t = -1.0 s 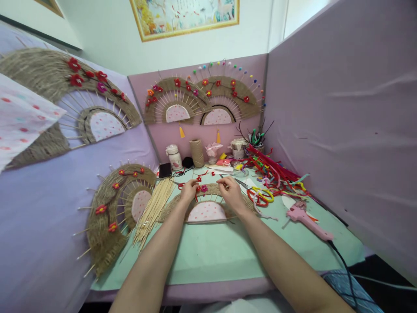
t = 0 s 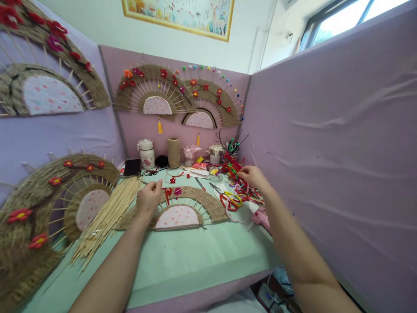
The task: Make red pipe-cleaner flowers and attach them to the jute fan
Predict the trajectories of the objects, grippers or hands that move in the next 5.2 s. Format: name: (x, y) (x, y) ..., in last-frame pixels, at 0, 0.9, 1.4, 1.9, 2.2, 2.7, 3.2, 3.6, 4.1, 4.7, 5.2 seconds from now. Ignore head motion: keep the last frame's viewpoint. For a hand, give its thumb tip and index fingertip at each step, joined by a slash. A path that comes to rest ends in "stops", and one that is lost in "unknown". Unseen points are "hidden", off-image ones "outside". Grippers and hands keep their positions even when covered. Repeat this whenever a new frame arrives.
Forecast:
long red pipe cleaner: hidden hidden hidden hidden (250, 188) (223, 195) (205, 205) (204, 208) (181, 230) (172, 241) (169, 242)
left hand: (160, 182)/(161, 190) (164, 187)/(165, 186) (195, 181)/(195, 182) (251, 186)/(253, 190) (254, 193)/(254, 197) (223, 202)/(221, 208) (200, 224)/(196, 228) (197, 226)/(195, 229) (190, 199)/(195, 207) (187, 197)/(184, 203) (184, 195)/(184, 200)
right hand: (239, 174)/(238, 175) (260, 180)/(258, 179) (255, 176)/(254, 179) unknown

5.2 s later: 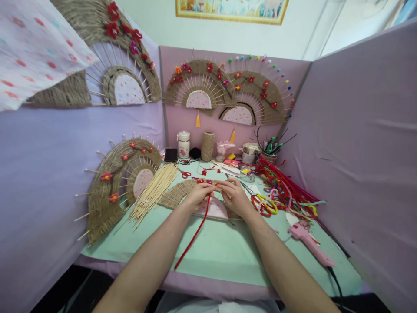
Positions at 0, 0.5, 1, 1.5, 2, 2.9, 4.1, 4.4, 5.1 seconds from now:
long red pipe cleaner: (201, 225) (200, 224) (202, 222) (204, 221) (205, 222) (218, 197) (197, 220) (199, 221) (216, 230)
left hand: (218, 186)/(217, 191) (218, 187)/(218, 191) (217, 187)/(219, 190) (218, 188)/(220, 191) (222, 192)/(220, 189) (221, 195)/(223, 196) (229, 195)/(230, 197) (224, 189)/(223, 193) (220, 192)/(221, 197)

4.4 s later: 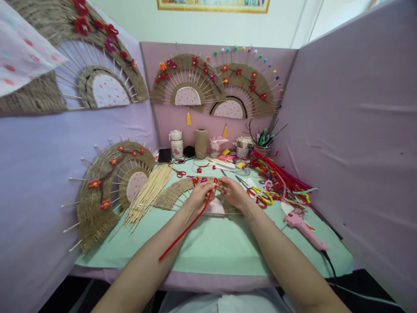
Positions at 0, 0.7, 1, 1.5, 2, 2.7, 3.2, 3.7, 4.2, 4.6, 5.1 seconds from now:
long red pipe cleaner: (195, 220) (213, 226) (211, 222) (213, 227) (210, 223) (212, 223) (224, 219) (230, 217) stops
left hand: (217, 186)/(217, 189) (214, 188)/(216, 193) (217, 189)/(216, 194) (218, 187)/(217, 189) (217, 187)/(218, 190) (215, 184)/(212, 184) (214, 183)/(211, 184) (215, 185)/(209, 186) (211, 189)/(211, 190) (216, 186)/(213, 185) (213, 186)/(212, 184)
right hand: (222, 181)/(221, 181) (216, 185)/(215, 188) (216, 186)/(215, 189) (220, 181)/(216, 184) (218, 184)/(218, 188) (212, 191)/(211, 193) (212, 190)/(214, 192) (213, 188)/(214, 191) stops

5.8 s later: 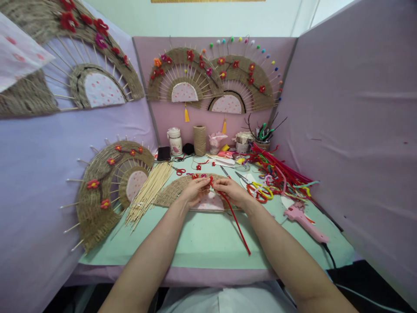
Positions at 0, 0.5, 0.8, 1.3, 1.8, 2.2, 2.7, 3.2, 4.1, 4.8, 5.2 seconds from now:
long red pipe cleaner: (232, 210) (224, 216) (224, 214) (219, 217) (217, 214) (221, 215) (222, 214) (214, 217) (215, 213) (207, 209) (209, 209)
right hand: (213, 186)/(214, 187) (210, 186)/(211, 188) (211, 185)/(211, 186) (209, 186)/(210, 188) (210, 185)/(211, 188) (210, 183)/(213, 189) (209, 185)/(211, 189) (211, 182)/(213, 184) (214, 179)/(216, 183) stops

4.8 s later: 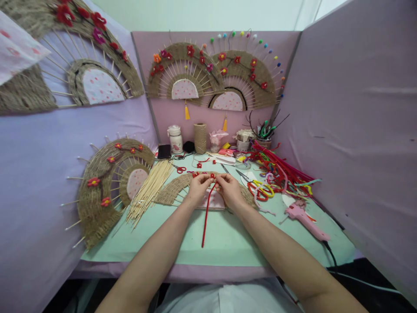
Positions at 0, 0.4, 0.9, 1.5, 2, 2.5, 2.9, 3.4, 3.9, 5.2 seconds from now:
long red pipe cleaner: (208, 207) (210, 207) (201, 207) (198, 204) (198, 205) (200, 205) (199, 205) (201, 207) (199, 206) (198, 202)

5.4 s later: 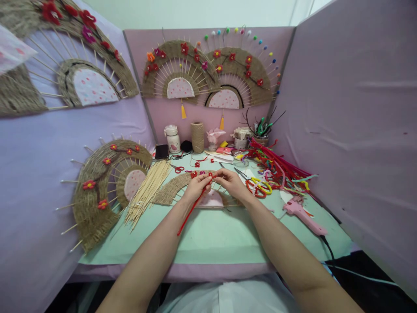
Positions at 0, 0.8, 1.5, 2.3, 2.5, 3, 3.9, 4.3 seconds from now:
long red pipe cleaner: (195, 203) (200, 207) (201, 202) (207, 191) (209, 190) (208, 195) (207, 211) (206, 210)
right hand: (215, 178)/(214, 178) (215, 175)/(218, 180) (215, 175)/(216, 179) (217, 172)/(215, 176) (215, 174)/(214, 176) (216, 174)/(215, 178) (214, 182)/(214, 186) (215, 182)/(215, 186)

